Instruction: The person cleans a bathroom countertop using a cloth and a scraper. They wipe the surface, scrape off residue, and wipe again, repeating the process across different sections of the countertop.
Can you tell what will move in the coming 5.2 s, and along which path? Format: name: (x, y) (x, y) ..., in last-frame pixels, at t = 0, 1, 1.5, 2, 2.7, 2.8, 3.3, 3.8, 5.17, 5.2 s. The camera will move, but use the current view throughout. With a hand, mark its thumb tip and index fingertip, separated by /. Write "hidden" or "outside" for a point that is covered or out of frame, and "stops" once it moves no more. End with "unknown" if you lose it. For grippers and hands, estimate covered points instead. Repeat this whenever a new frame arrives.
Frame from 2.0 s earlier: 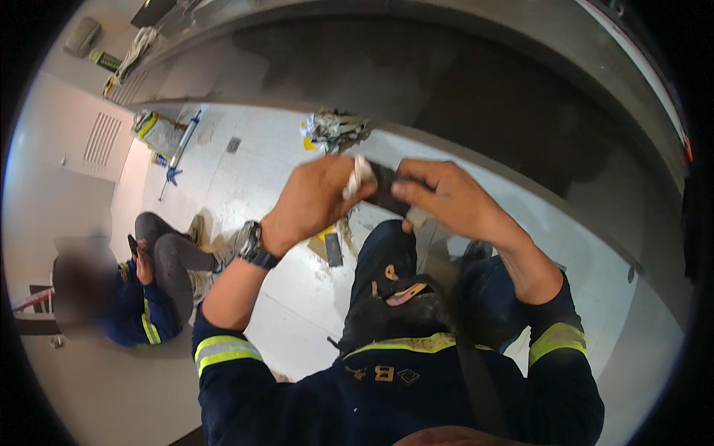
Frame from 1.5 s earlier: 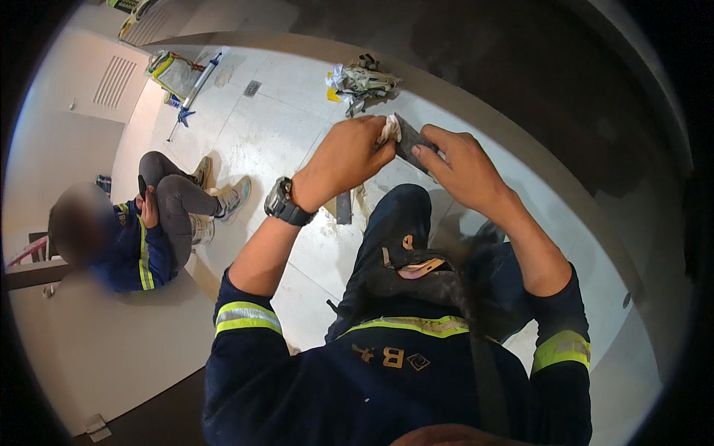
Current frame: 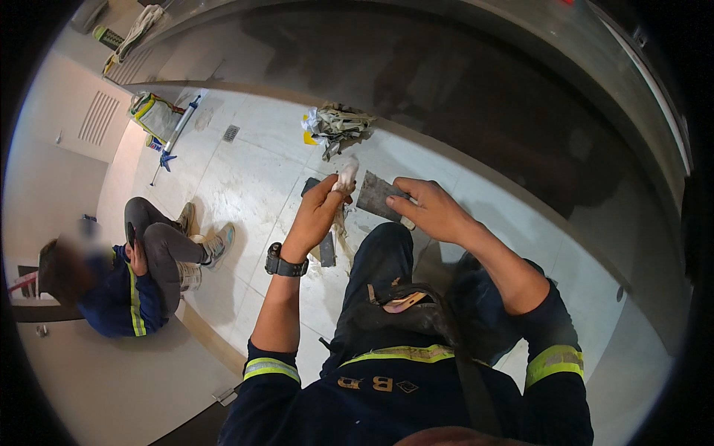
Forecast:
white cloth: (347, 176) (374, 179) (381, 204) (328, 206) (388, 164) (374, 161) (522, 40) outside outside outside
flat metal scraper: (383, 198) (395, 199) (414, 202) (398, 176) (403, 189) (395, 186) (409, 220) (414, 210) (528, 65) (525, 64)
left hand: (340, 191)/(349, 187) (381, 188)/(369, 187) (402, 193)/(388, 205) (301, 182)/(318, 188) (382, 171)/(380, 150) (368, 167)/(367, 153) (478, 52)/(492, 12) (415, 8)/outside outside outside
right hand: (389, 198)/(406, 201) (392, 199)/(399, 197) (412, 209)/(417, 205) (404, 183)/(413, 181) (402, 182)/(410, 187) (404, 185)/(413, 190) (411, 212)/(413, 211) (434, 222)/(435, 214) (550, 142)/(531, 60) (544, 134)/(520, 51)

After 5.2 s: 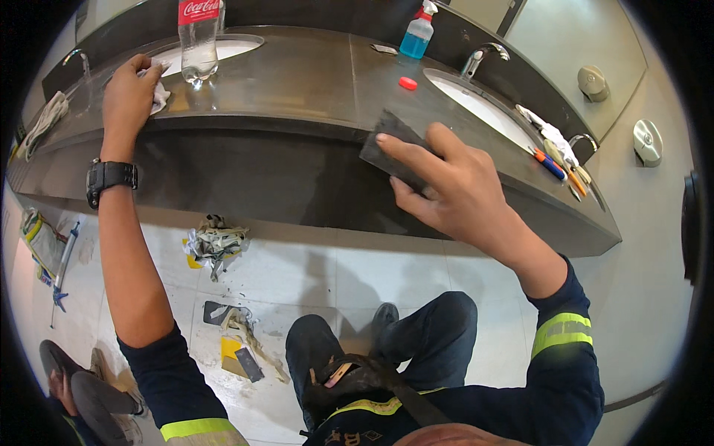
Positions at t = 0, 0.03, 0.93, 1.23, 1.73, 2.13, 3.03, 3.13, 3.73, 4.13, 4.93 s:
white cloth: (158, 96) (159, 95) (157, 93) (155, 93) (196, 114) (421, 164) (266, 90) stops
flat metal scraper: (397, 151) (394, 150) (416, 155) (413, 152) (496, 108) (483, 119) (411, 96) (403, 90) (412, 96) (401, 104) (436, 120)
left hand: (161, 61)/(152, 66) (160, 61)/(150, 67) (159, 63)/(150, 67) (156, 62)/(146, 68) (200, 116)/(189, 99) (394, 165)/(406, 150) (271, 57)/(260, 60) stops
right hand: (419, 193)/(401, 148) (414, 190)/(393, 145) (414, 185)/(397, 141) (414, 182)/(399, 142) (481, 127)/(488, 90) (484, 133)/(484, 105) (419, 108)/(397, 93) (415, 106)/(392, 91) (421, 107)/(400, 92) (438, 101)/(415, 94) (458, 116)/(427, 111)

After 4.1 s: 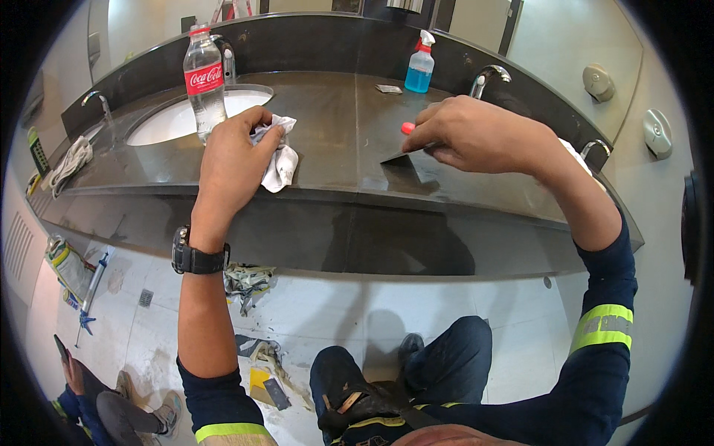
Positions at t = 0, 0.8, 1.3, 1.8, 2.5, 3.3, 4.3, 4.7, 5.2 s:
white cloth: (279, 156) (278, 156) (277, 157) (278, 157) (266, 163) (327, 184) (367, 208) (378, 216) (373, 198)
flat metal scraper: (402, 157) (434, 171) (402, 166) (388, 152) (472, 168) (484, 188) (487, 186) (485, 184) (494, 185)
left hand: (279, 126)/(269, 125) (277, 127)/(269, 124) (278, 128)/(269, 126) (280, 128)/(269, 126) (272, 140)/(267, 137) (351, 160)/(340, 149) (386, 175)/(375, 165) (394, 179)/(378, 166) (375, 154)/(361, 143)
right hand: (435, 151)/(414, 145) (456, 164)/(425, 163) (440, 159)/(397, 159) (423, 146)/(383, 150) (489, 173)/(457, 159) (500, 203)/(484, 176) (501, 199)/(487, 176) (498, 197)/(482, 173) (504, 197)/(489, 174)

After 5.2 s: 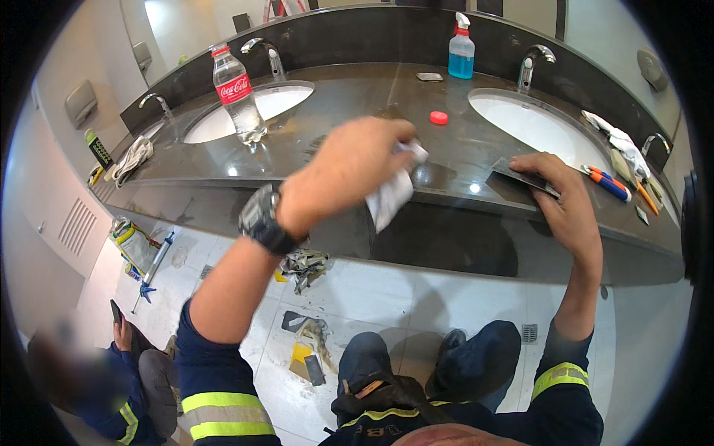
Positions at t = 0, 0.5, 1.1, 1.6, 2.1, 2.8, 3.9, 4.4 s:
white cloth: (394, 190) (359, 195) (383, 179) (373, 183) (283, 175) (268, 171) (267, 170) (363, 236)
flat metal scraper: (524, 177) (526, 177) (545, 174) (546, 166) (509, 194) (371, 194) (371, 204) (506, 133)
left hand: (393, 146)/(382, 135) (354, 174)/(342, 177) (362, 200)/(373, 181) (361, 199)/(363, 181) (285, 170)/(272, 164) (261, 148)/(252, 145) (257, 149)/(249, 145) (368, 234)/(359, 226)
right hand: (536, 192)/(518, 165) (540, 193)/(519, 166) (550, 180)/(534, 161) (552, 174)/(539, 156) (506, 192)/(486, 162) (403, 221)/(358, 190) (399, 228)/(364, 190) (503, 159)/(501, 117)

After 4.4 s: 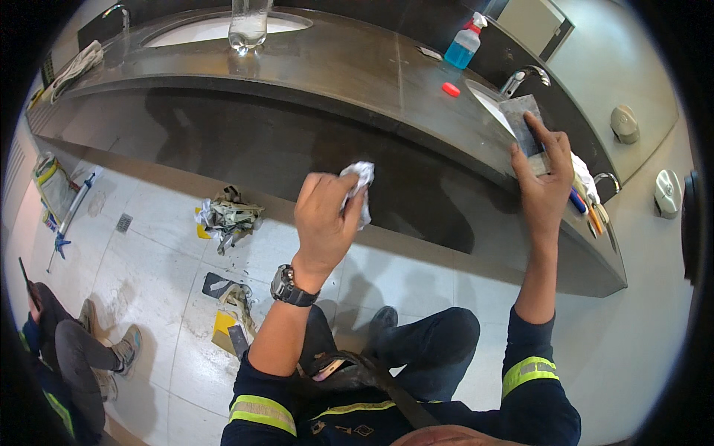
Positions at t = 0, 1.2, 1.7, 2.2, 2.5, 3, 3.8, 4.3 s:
white cloth: (359, 187) (384, 163) (273, 161) (301, 89) (266, 133) (327, 243) (340, 181) (340, 233)
flat metal scraper: (527, 129) (537, 134) (466, 213) (387, 215) (395, 251) (357, 289) (375, 297) (376, 301)
left hand: (363, 187)/(359, 175) (381, 181)/(377, 165) (281, 170)/(277, 151) (317, 60)/(310, 46) (261, 108)/(248, 83) (312, 196)/(319, 197) (327, 176)/(313, 150) (340, 233)/(336, 228)
right hand: (517, 149)/(527, 115) (527, 149)/(539, 119) (462, 239)/(474, 207) (399, 238)/(389, 220) (401, 269)/(394, 258) (375, 300)/(369, 301) (389, 305)/(380, 305) (391, 307)/(382, 307)

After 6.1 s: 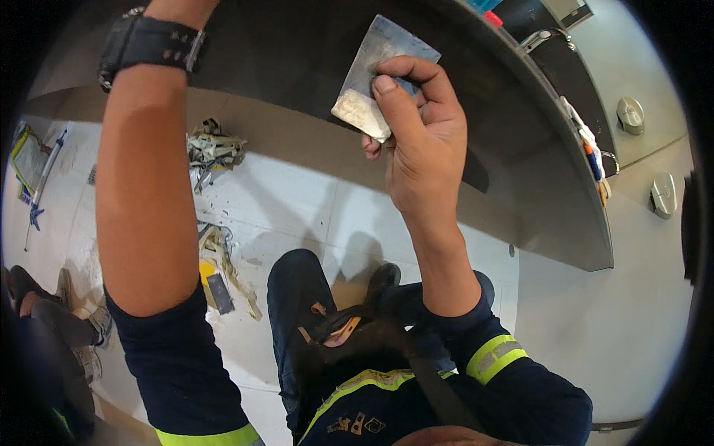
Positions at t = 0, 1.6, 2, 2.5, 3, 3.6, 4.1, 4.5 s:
white cloth: hidden outside outside (218, 130) hidden hidden hidden hidden
flat metal scraper: (385, 76) (376, 94) (378, 104) (372, 184) (290, 96) (365, 84) (372, 80) (346, 71)
left hand: outside outside outside (206, 103)/(204, 87) (292, 103)/(286, 104) (364, 92)/(354, 89) (357, 89)/(347, 86) (349, 80)/(336, 80)
right hand: (381, 81)/(378, 68) (371, 99)/(362, 91) (380, 97)/(369, 88) (367, 191)/(353, 181) (490, 203)/(489, 162) (559, 96)/(553, 75) stops

